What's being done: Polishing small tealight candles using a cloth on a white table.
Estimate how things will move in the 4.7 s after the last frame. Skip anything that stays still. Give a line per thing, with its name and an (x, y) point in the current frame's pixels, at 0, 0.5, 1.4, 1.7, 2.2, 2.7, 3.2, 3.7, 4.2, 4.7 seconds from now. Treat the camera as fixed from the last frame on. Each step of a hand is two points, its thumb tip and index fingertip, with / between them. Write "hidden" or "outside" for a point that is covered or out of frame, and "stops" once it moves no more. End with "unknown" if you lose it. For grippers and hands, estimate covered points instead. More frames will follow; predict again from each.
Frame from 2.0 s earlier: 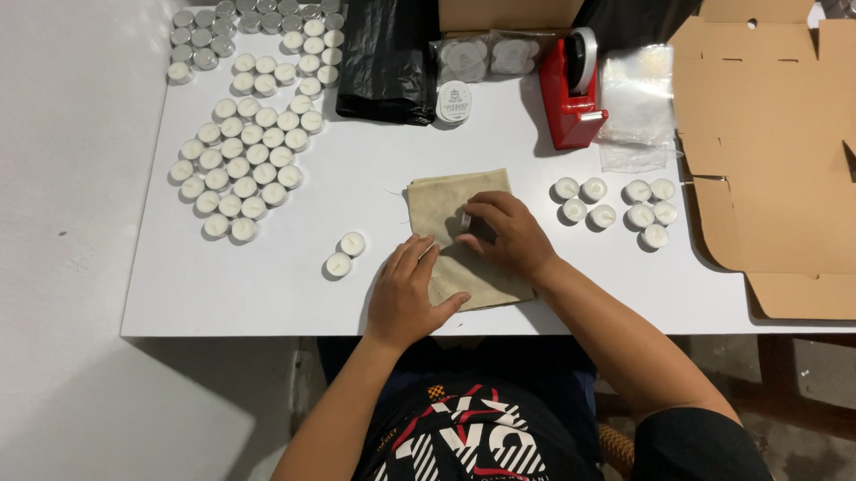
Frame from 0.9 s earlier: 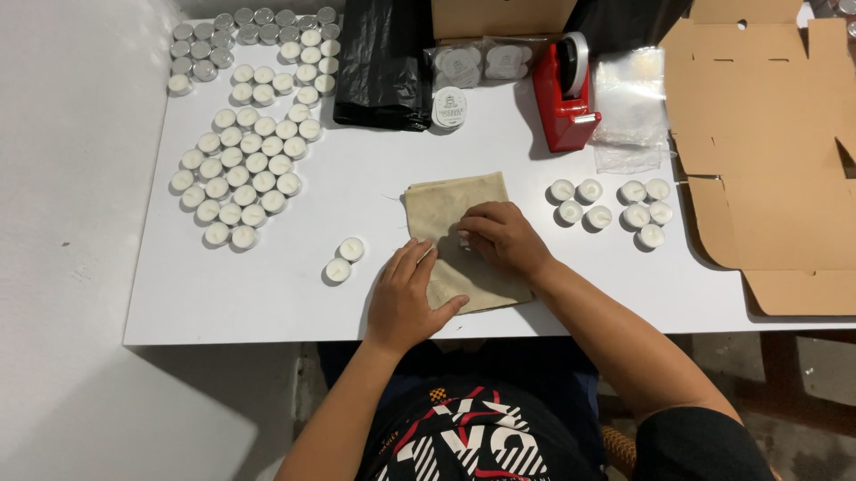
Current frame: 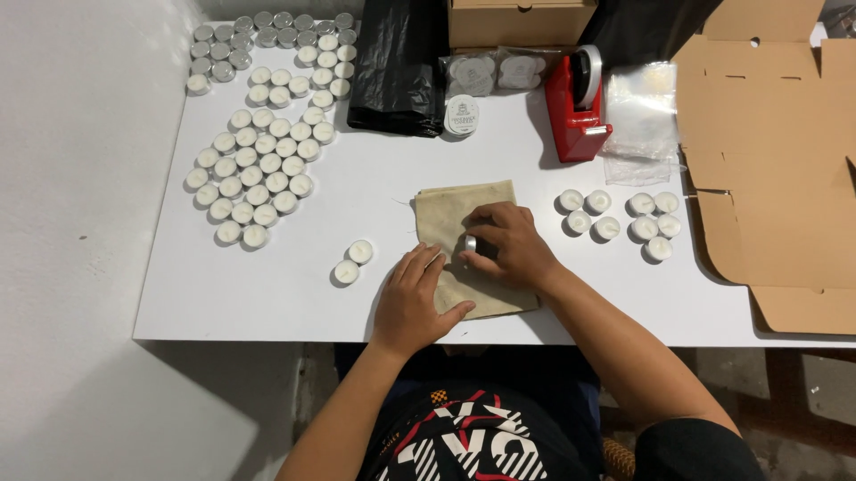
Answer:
white tealight candle in metal cup: (471, 244) (471, 226) (469, 236) (467, 234) (469, 223) (470, 234) (468, 235) (469, 240) (467, 233) (468, 231)
right hand: (463, 255)/(469, 235) (466, 243)/(468, 214) (466, 243)/(467, 223) (463, 246)/(467, 220) (470, 231)/(468, 215) (468, 234)/(465, 218) (460, 247)/(465, 223) (461, 247)/(468, 234) (462, 243)/(467, 220) (463, 242)/(464, 218)

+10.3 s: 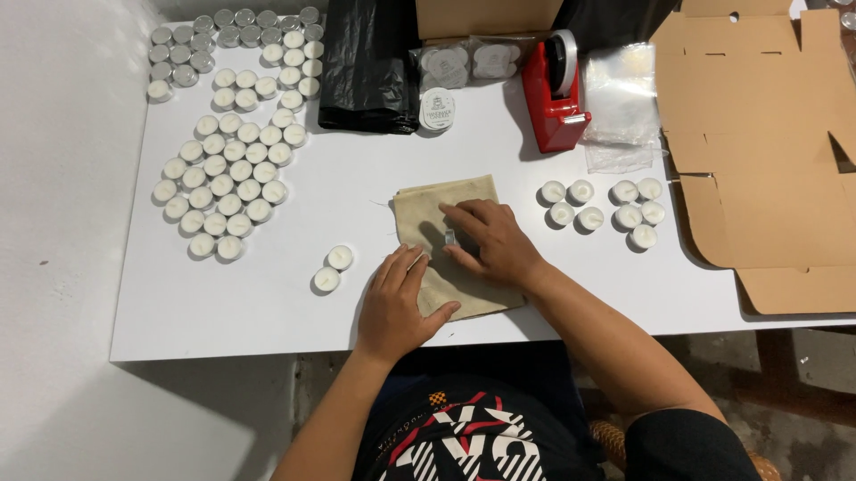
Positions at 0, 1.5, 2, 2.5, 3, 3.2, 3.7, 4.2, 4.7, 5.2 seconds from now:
white tealight candle in metal cup: (451, 238) (613, 250) (610, 242) stops
white tealight candle in metal cup: (340, 258) (340, 258) (340, 258) (342, 258) (454, 265) (456, 263) (455, 227) (449, 244) (435, 277) (452, 217)
left hand: (459, 305)/(427, 258) (461, 307)/(427, 259) (460, 304)/(427, 258) (357, 266)/(335, 246) (462, 290)/(453, 236) (457, 302)/(432, 237) (460, 305)/(430, 238) (458, 305)/(430, 236) (440, 308)/(422, 229) (458, 313)/(421, 230)
right hand: (448, 247)/(443, 216) (603, 254)/(614, 245) (543, 257)/(554, 232) (482, 279)/(487, 249) (480, 274)/(481, 242) (459, 272)/(452, 250) (456, 239)/(453, 216) (447, 258)/(441, 232) (432, 292)/(425, 268) (453, 230)/(451, 209)

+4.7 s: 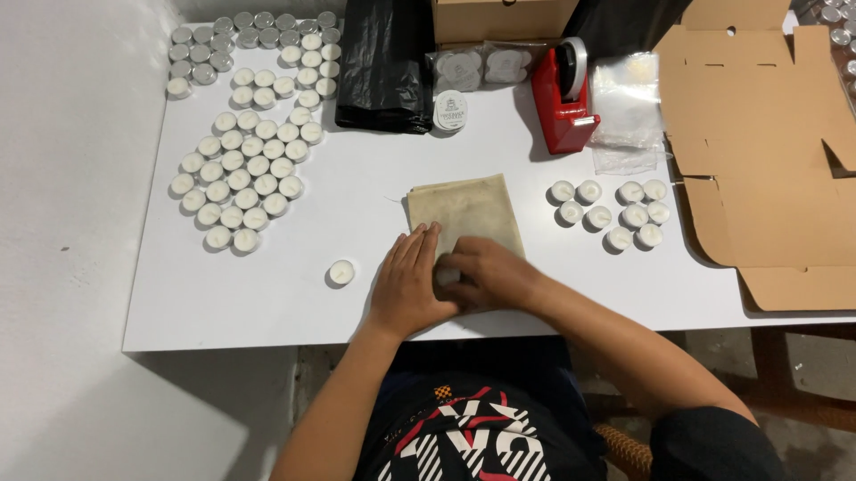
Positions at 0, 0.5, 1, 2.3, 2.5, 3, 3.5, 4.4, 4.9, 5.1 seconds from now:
white tealight candle in metal cup: (448, 274) (465, 216) (447, 281) (466, 226) (463, 233) (458, 245) (457, 244) (456, 241) (446, 268) (463, 223)
left hand: (453, 304)/(437, 226) (472, 308)/(437, 227) (464, 304)/(437, 225) (474, 310)/(438, 227) (470, 313)/(437, 227) (473, 312)/(439, 226) (478, 317)/(439, 227) (474, 318)/(438, 226) (468, 315)/(435, 224) (475, 316)/(436, 225)
right hand: (445, 289)/(437, 265) (465, 229)/(464, 208) (442, 297)/(441, 278) (466, 239)/(464, 216) (465, 245)/(463, 225) (457, 257)/(454, 237) (457, 254)/(453, 235) (448, 253)/(449, 236) (446, 284)/(442, 263) (459, 235)/(458, 214)

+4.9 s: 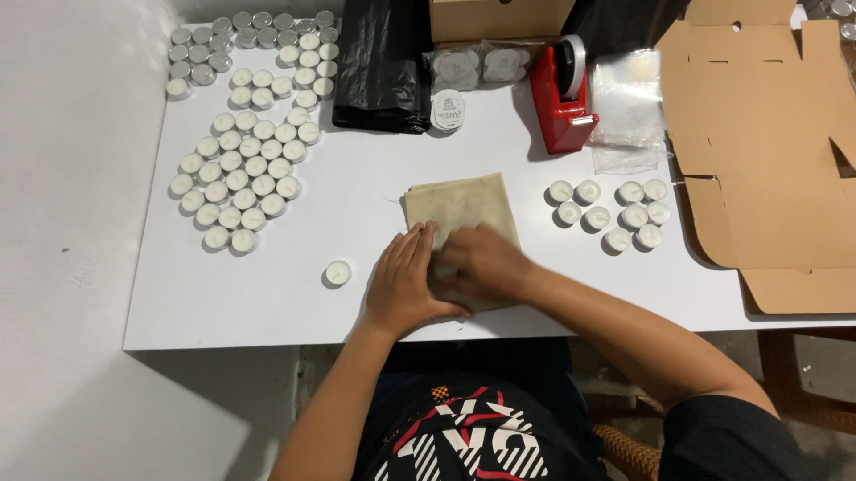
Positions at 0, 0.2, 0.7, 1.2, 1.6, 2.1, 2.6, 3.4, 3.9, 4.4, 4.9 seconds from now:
white tealight candle in metal cup: (443, 269) (460, 223) (441, 274) (477, 206) (464, 225) (453, 264) (466, 234) (441, 296) (448, 270) (474, 230) (454, 264)
left hand: (465, 316)/(431, 225) (472, 317)/(432, 226) (468, 313)/(433, 224) (475, 315)/(433, 228) (475, 315)/(435, 228) (468, 319)/(436, 228) (476, 326)/(435, 229) (440, 315)/(432, 227) (440, 310)/(433, 227) (466, 286)/(442, 241) (465, 305)/(435, 234)
right hand: (443, 284)/(440, 263) (457, 235)/(456, 214) (442, 288)/(445, 269) (478, 215)/(476, 197) (463, 236)/(464, 215) (455, 278)/(453, 258) (469, 246)/(468, 230) (437, 317)/(440, 300) (444, 285)/(445, 265) (475, 242)/(471, 221) (454, 277)/(440, 254)

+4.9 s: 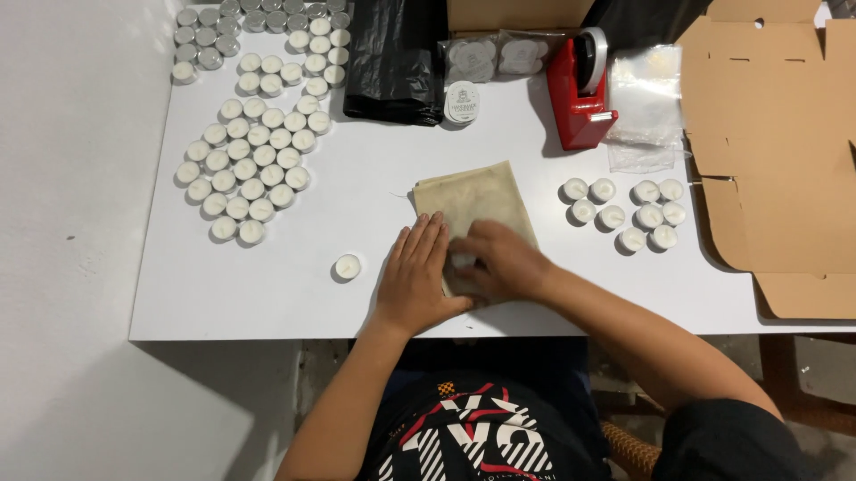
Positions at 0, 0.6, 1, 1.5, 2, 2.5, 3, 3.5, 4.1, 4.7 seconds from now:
white tealight candle in metal cup: (463, 259) (470, 231) (471, 230) (468, 233) (468, 230) (470, 229) (467, 229) (466, 225) (470, 218) (461, 221)
right hand: (462, 272)/(449, 248) (467, 244)/(468, 223) (469, 222)/(461, 215) (461, 240)/(461, 224) (459, 241)/(462, 215) (462, 232)/(461, 220) (458, 239)/(460, 216) (459, 234)/(459, 212) (464, 226)/(459, 201) (467, 231)/(459, 214)

